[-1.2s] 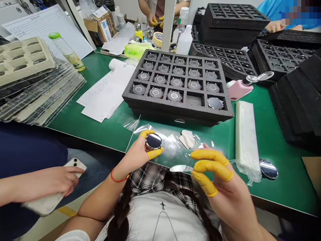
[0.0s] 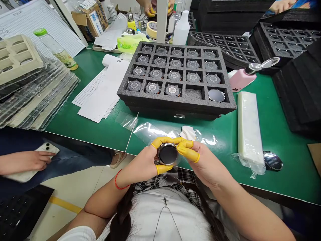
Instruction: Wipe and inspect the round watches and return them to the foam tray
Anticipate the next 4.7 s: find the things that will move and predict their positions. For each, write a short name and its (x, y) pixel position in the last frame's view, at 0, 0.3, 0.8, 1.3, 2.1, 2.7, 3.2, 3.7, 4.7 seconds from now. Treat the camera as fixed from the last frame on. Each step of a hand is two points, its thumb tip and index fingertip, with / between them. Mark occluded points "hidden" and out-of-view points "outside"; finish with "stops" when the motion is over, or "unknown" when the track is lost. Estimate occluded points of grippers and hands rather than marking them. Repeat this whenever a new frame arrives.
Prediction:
right hand: (175, 147)/(174, 152) (174, 147)/(177, 155) (172, 148)/(175, 154) (172, 150)/(177, 156) (171, 151)/(176, 156) (171, 151)/(174, 156) (171, 152)/(173, 156) (170, 151)/(173, 153) (167, 152)/(163, 155)

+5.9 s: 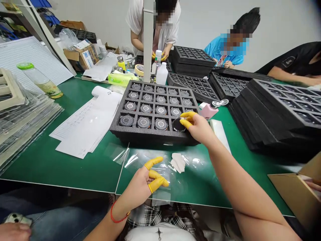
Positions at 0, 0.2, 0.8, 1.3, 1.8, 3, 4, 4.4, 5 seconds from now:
round black watch: (161, 125) (161, 125) (161, 125) (155, 160) (159, 186) (156, 196) (157, 188) (160, 191) (162, 195)
small white wiping cloth: (179, 161) (179, 161) (179, 161) (179, 161) (179, 161) (179, 161) (154, 197) (158, 185) (167, 206)
clear plastic backing sheet: (158, 197) (156, 190) (153, 180) (153, 205) hidden (154, 225) hidden hidden hidden
left hand: (166, 178)/(163, 161) (162, 173)/(161, 161) (156, 172)/(158, 162) (152, 186)/(155, 160) (171, 199)/(165, 172) (160, 227)/(165, 191) (166, 203)/(161, 176) (171, 208)/(166, 178) (173, 215)/(168, 183)
right hand: (182, 121)/(180, 117) (181, 123)/(176, 120) (161, 125)/(162, 121) (161, 160)/(155, 157) (165, 183)/(153, 181) (175, 189)/(165, 185) (164, 201)/(154, 199) (167, 191)/(154, 187) (177, 207)/(165, 214)

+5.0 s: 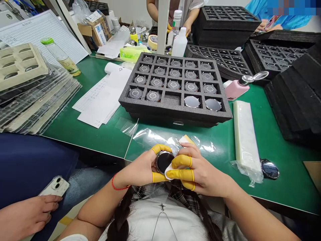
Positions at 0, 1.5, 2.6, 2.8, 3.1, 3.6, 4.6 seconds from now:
round black watch: (165, 163) (162, 156) (142, 140) (132, 130) (142, 139) (153, 144) (151, 143)
small white wiping cloth: (169, 172) (169, 167) (194, 142) stops
clear plastic backing sheet: hidden (159, 182) (160, 155) (152, 142) (158, 145) (163, 162) (163, 163)
left hand: (174, 181)/(172, 155) (169, 170)/(167, 147) (155, 149)/(142, 130) (145, 137)/(132, 122) (155, 147)/(140, 129) (163, 155)/(154, 135) (161, 150)/(154, 135)
right hand: (179, 175)/(166, 177) (177, 172)/(166, 169) (172, 197)/(168, 167) (179, 212)/(164, 195) (181, 172)/(180, 148) (171, 161)/(170, 139) (174, 162)/(169, 164)

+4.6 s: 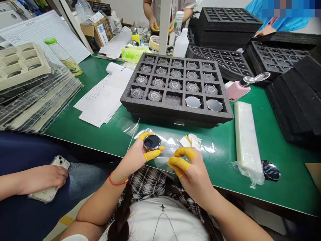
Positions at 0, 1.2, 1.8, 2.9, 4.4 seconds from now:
round black watch: (152, 143) (165, 157) (165, 158) (164, 157) (164, 160)
left hand: (162, 150)/(155, 135) (173, 168)/(170, 148) (172, 168)/(170, 148) (171, 167)/(170, 148) (171, 172)/(171, 150)
right hand: (175, 162)/(170, 163) (170, 152)/(172, 156) (170, 153)/(173, 156) (169, 154)/(173, 158) (163, 153)/(168, 166)

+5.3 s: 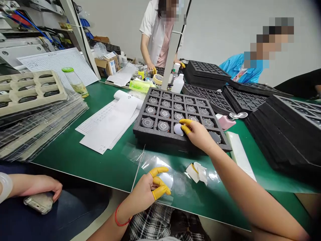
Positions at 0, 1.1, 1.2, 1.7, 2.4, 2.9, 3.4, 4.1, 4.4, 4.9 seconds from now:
round black watch: (163, 126) (155, 169) (157, 176) (179, 199) (183, 229) (171, 206) (173, 188) (178, 195) (179, 194) (172, 197)
small white wiping cloth: (201, 172) (201, 172) (201, 172) (201, 172) (201, 172) (200, 171) (176, 181) (178, 192) (180, 210) (187, 185)
clear plastic backing sheet: hidden (161, 195) hidden hidden hidden (178, 236) (175, 218) (184, 226) (181, 226) (177, 225)
left hand: (170, 187)/(170, 174) (160, 185)/(161, 162) (166, 193)/(163, 164) (194, 217)/(187, 186) outside/(193, 217) (179, 226)/(172, 189) (183, 205)/(177, 178) (192, 213)/(187, 184) (192, 217)/(185, 186) (185, 215)/(176, 184)
right hand: (182, 127)/(178, 124) (164, 169)/(156, 168) (167, 184)/(158, 185) (184, 199)/(172, 196) (189, 228)/(173, 230) (197, 170)/(193, 165) (183, 193)/(175, 186) (187, 203)/(176, 196) (192, 213)/(181, 216) (194, 187)/(185, 189)

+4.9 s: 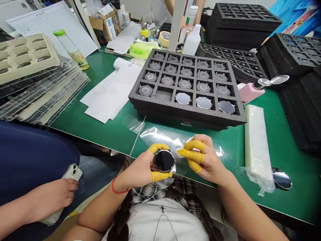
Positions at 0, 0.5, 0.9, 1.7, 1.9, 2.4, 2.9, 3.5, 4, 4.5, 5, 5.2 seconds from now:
round black watch: (164, 161) (165, 159) (164, 160) (153, 142) (154, 143) (165, 158) (159, 151) (156, 147) (165, 155) (167, 159) (168, 162) (168, 162)
small white wiping cloth: (181, 152) (187, 150) (201, 135) stops
clear plastic backing sheet: (165, 181) (165, 180) (166, 175) (168, 164) (168, 164) (167, 176) (169, 175) (169, 174) (176, 175) hidden hidden hidden
left hand: (173, 175)/(170, 151) (174, 173)/(171, 149) (171, 171)/(167, 149) (165, 152)/(156, 135) (165, 153)/(155, 135) (171, 167)/(173, 156) (169, 161)/(163, 146) (166, 157)/(158, 139) (173, 168)/(170, 146) (174, 170)/(172, 148) (174, 172)/(173, 151) (173, 172)/(174, 151)
right hand: (188, 155)/(175, 154) (194, 154)/(184, 149) (181, 154)/(177, 142) (176, 160)/(172, 147) (175, 161)/(171, 147) (178, 165)/(171, 165) (177, 164)/(173, 163) (180, 164)/(176, 167) (179, 155)/(181, 161) (176, 154)/(177, 159) stops

